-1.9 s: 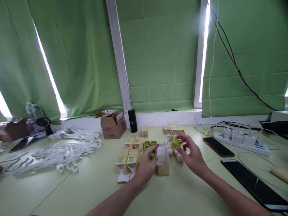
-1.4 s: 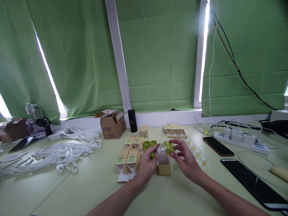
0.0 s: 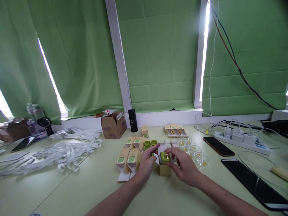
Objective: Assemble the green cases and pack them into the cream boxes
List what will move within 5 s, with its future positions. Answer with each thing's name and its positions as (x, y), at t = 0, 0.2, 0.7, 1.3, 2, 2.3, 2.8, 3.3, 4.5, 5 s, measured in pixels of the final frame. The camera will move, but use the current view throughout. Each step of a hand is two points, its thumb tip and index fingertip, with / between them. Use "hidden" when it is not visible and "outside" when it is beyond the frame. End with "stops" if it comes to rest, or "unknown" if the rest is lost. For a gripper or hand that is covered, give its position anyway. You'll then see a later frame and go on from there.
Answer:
left hand: (155, 160)/(160, 145) (155, 159)/(160, 145) (156, 159)/(160, 145) (156, 159)/(160, 145) (157, 158)/(160, 145) (157, 155)/(160, 145) (160, 158)/(160, 146) (160, 159)/(160, 148) (161, 161)/(161, 156) (159, 159)/(161, 155)
right hand: (169, 162)/(165, 156) (168, 160)/(165, 159) (167, 155)/(165, 159) (166, 157)/(164, 162) (171, 150)/(170, 150) (170, 151)/(171, 150) (169, 152)/(170, 151) (167, 153)/(169, 151) (166, 158)/(166, 154) (168, 157)/(168, 158)

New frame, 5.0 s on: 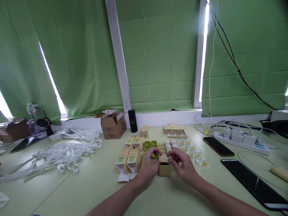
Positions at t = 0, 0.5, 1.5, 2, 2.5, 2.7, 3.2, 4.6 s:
cream cardboard box: (165, 166) (165, 168) (165, 166) (165, 166) (165, 163) (165, 164) (166, 163) (166, 157)
left hand: (159, 159)/(161, 156) (159, 162)/(162, 160) (161, 166)/(160, 169) (156, 156)/(160, 154) (154, 157)/(158, 158) (155, 156)/(160, 151) (156, 156)/(158, 161) (164, 156)/(170, 147)
right hand: (168, 157)/(168, 159) (169, 161)/(168, 163) (172, 165)/(170, 169) (173, 166)/(171, 163) (175, 157)/(174, 156) (173, 164)/(172, 161) (176, 158)/(175, 157) (177, 156)/(173, 152)

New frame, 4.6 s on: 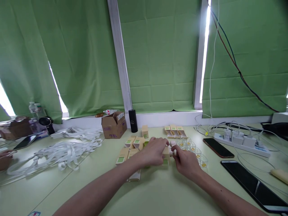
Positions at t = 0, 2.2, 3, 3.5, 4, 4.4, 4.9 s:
cream cardboard box: (165, 157) hidden (151, 130) stops
green plastic case shell: hidden (147, 163) (147, 163) (147, 163) (148, 162) (150, 164) (157, 162)
right hand: (176, 156)/(173, 153) (170, 162)/(166, 158) (169, 165)/(165, 163) (167, 171)/(165, 172) (168, 172)/(166, 174) (167, 173)/(164, 171) (164, 170)/(160, 157)

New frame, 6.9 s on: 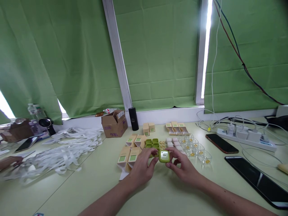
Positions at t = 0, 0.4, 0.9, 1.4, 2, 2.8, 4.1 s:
green plastic case shell: (164, 156) (164, 159) (156, 150) (154, 147) (157, 137) (161, 147) (166, 154)
left hand: (157, 157)/(159, 155) (158, 164)/(166, 153) (156, 155)/(155, 144) (155, 152)/(153, 141) (158, 142)/(154, 132) (164, 153)/(160, 141) (170, 160)/(166, 147)
right hand: (167, 163)/(164, 152) (165, 162)/(163, 156) (169, 155)/(166, 157) (166, 164)/(161, 161) (171, 160)/(166, 163) (172, 151)/(169, 150) (173, 153)/(169, 154)

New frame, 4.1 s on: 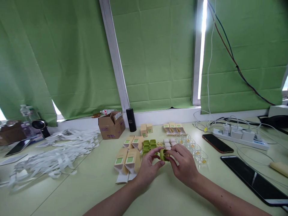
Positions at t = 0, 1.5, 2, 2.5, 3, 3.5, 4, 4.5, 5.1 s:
left hand: (167, 161)/(163, 148) (164, 160)/(162, 147) (159, 154)/(160, 155) (160, 154)/(160, 157) (160, 154)/(159, 157) (159, 153)/(158, 157) (158, 152)/(157, 155) (161, 159)/(159, 147) (162, 160)/(163, 149)
right hand: (170, 155)/(166, 155) (169, 160)/(164, 147) (168, 158)/(165, 149) (168, 159)/(164, 150) (167, 159)/(164, 149) (167, 158)/(164, 149) (167, 157)/(165, 148) (169, 158)/(164, 146) (169, 160)/(162, 155)

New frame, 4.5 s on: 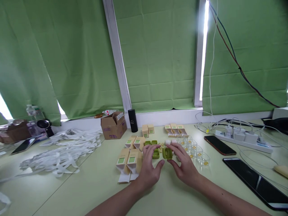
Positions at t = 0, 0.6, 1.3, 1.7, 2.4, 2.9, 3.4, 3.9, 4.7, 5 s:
green plastic case shell: (167, 154) (165, 156) (165, 155) (165, 155) (165, 155) (165, 154) (165, 155) (167, 154) (166, 158) (161, 150)
left hand: (163, 159)/(161, 148) (164, 161)/(165, 149) (164, 160)/(164, 148) (164, 160)/(164, 149) (164, 160)/(164, 149) (165, 157)/(162, 147) (163, 153)/(163, 163) (162, 158)/(160, 148) (166, 164)/(166, 152) (163, 155)/(159, 144)
right hand: (171, 158)/(166, 147) (171, 160)/(163, 155) (171, 159)/(164, 155) (171, 159)/(164, 157) (171, 159)/(164, 155) (171, 161)/(167, 148) (171, 160)/(165, 150) (170, 158)/(165, 146) (171, 157)/(167, 147) (176, 149)/(173, 145)

